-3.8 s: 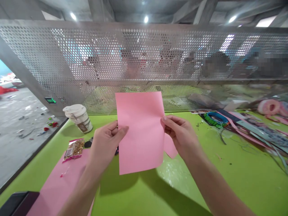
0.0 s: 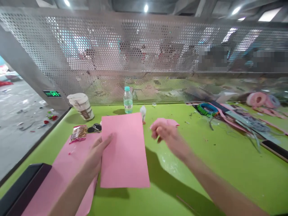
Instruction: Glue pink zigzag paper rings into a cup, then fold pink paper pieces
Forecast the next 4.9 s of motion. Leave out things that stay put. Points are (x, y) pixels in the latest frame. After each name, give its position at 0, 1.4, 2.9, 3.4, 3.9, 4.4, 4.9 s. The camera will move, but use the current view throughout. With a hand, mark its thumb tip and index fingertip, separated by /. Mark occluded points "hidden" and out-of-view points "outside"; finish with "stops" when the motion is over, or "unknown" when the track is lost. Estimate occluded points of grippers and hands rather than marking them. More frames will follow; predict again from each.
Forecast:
pink paper sheets: (124, 150) (133, 151) (134, 171) (134, 171) (134, 171) (134, 174) (138, 184)
left hand: (115, 135)/(113, 138) (127, 150)/(125, 140) (115, 127)/(112, 125) (116, 130)/(115, 127) (116, 127)/(114, 126) (131, 158)/(130, 152) (137, 171)/(145, 163)
right hand: (153, 126)/(153, 134) (144, 146)/(150, 156) (147, 150)/(143, 151) (147, 150)/(142, 151) (147, 151)/(143, 151) (147, 151)/(145, 153) (144, 160)/(142, 163)

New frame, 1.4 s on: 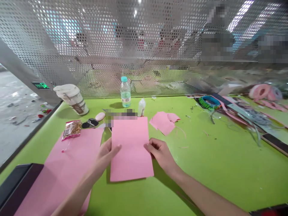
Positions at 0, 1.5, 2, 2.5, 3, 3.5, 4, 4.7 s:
pink paper sheets: (131, 148) (133, 168) (133, 168) (133, 168) (133, 171) (137, 183) (144, 177) (129, 165)
left hand: (125, 148)/(123, 137) (111, 123)/(108, 120) (113, 125)/(112, 122) (113, 122)/(110, 122) (130, 156)/(129, 149) (136, 171)/(144, 160) (134, 172)/(147, 148) (134, 151)/(131, 139)
right hand: (143, 143)/(149, 153) (147, 146)/(142, 148) (146, 146)/(141, 147) (146, 147)/(142, 148) (146, 147)/(144, 150) (144, 159)/(142, 163) (149, 155)/(145, 160) (145, 146)/(145, 145)

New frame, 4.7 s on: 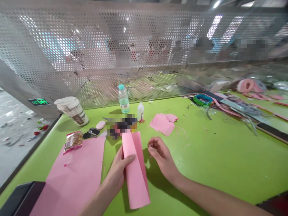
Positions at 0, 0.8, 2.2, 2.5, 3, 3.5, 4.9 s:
pink paper sheets: (135, 170) (137, 180) (134, 176) (134, 173) (131, 165) (132, 164) (137, 171)
left hand: (138, 154)/(133, 143) (147, 171)/(141, 148) (144, 160)/(135, 144) (142, 159)/(132, 144) (134, 152)/(124, 139) (134, 153)/(122, 139) (142, 159)/(131, 143)
right hand: (148, 147)/(149, 147) (141, 157)/(149, 164) (142, 154)/(152, 164) (142, 156)/(153, 164) (139, 171)/(151, 177) (140, 170)/(151, 177) (143, 154)/(148, 163)

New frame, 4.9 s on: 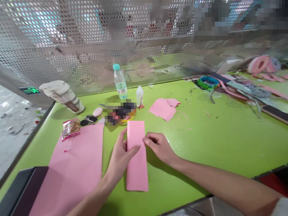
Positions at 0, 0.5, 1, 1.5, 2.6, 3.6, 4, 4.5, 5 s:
pink paper sheets: (137, 155) (135, 151) (136, 150) (141, 147) (144, 141) (139, 148) (134, 150) stops
left hand: (141, 144)/(130, 129) (138, 141)/(126, 127) (137, 141)/(127, 127) (136, 141)/(128, 127) (145, 149)/(139, 133) (141, 145)/(140, 137) (134, 139)/(130, 137) (131, 139)/(129, 138) (130, 139)/(129, 138)
right hand: (143, 139)/(148, 147) (141, 149)/(146, 155) (142, 146)/(146, 153) (145, 142)/(151, 149) (149, 137)/(156, 143) (144, 146)/(152, 151) (142, 159)/(151, 165) stops

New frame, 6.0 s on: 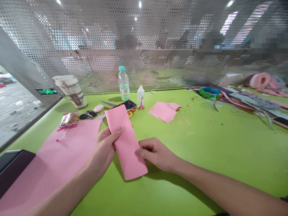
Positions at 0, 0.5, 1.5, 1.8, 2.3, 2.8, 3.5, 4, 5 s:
pink paper sheets: (126, 142) (126, 142) (132, 149) (132, 150) (131, 154) (133, 154) (140, 142) (141, 133) (138, 129)
left hand: (126, 126)/(125, 129) (126, 127)/(125, 129) (132, 131)/(131, 135) (125, 126)/(123, 129) (119, 121)/(117, 126) (115, 119)/(114, 126) (135, 135)/(135, 150) (141, 143)/(140, 156) (136, 138)/(136, 130)
right hand: (135, 153)/(145, 161) (135, 153)/(143, 161) (136, 145)/(149, 153) (137, 145)/(149, 155) (135, 147)/(147, 156) (137, 146)/(149, 154) (143, 133)/(152, 145) (145, 128)/(154, 140) (144, 129)/(150, 142)

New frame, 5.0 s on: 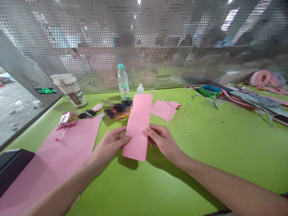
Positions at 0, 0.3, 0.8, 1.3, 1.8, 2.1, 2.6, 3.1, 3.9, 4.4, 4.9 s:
pink paper sheets: (138, 127) (138, 129) (135, 140) (136, 152) (140, 134) (139, 132) (139, 132) (138, 133) (140, 140) (139, 135) (134, 127)
left hand: (136, 136)/(136, 128) (134, 135)/(130, 120) (139, 138)/(141, 131) (135, 151)/(141, 146) (126, 133)/(127, 127) (125, 129)/(125, 125) (124, 128)/(124, 126) (124, 128)/(124, 127) (126, 131)/(127, 130) (124, 127)/(122, 130) (117, 120)/(113, 125)
right hand: (143, 127)/(150, 141) (141, 132)/(146, 142) (138, 140)/(136, 146) (144, 132)/(143, 123) (152, 117)/(154, 118) (151, 121)/(153, 119) (151, 120)/(152, 120) (150, 120)/(151, 121) (144, 131)/(149, 133) (146, 128)/(150, 128) (151, 118)/(156, 119)

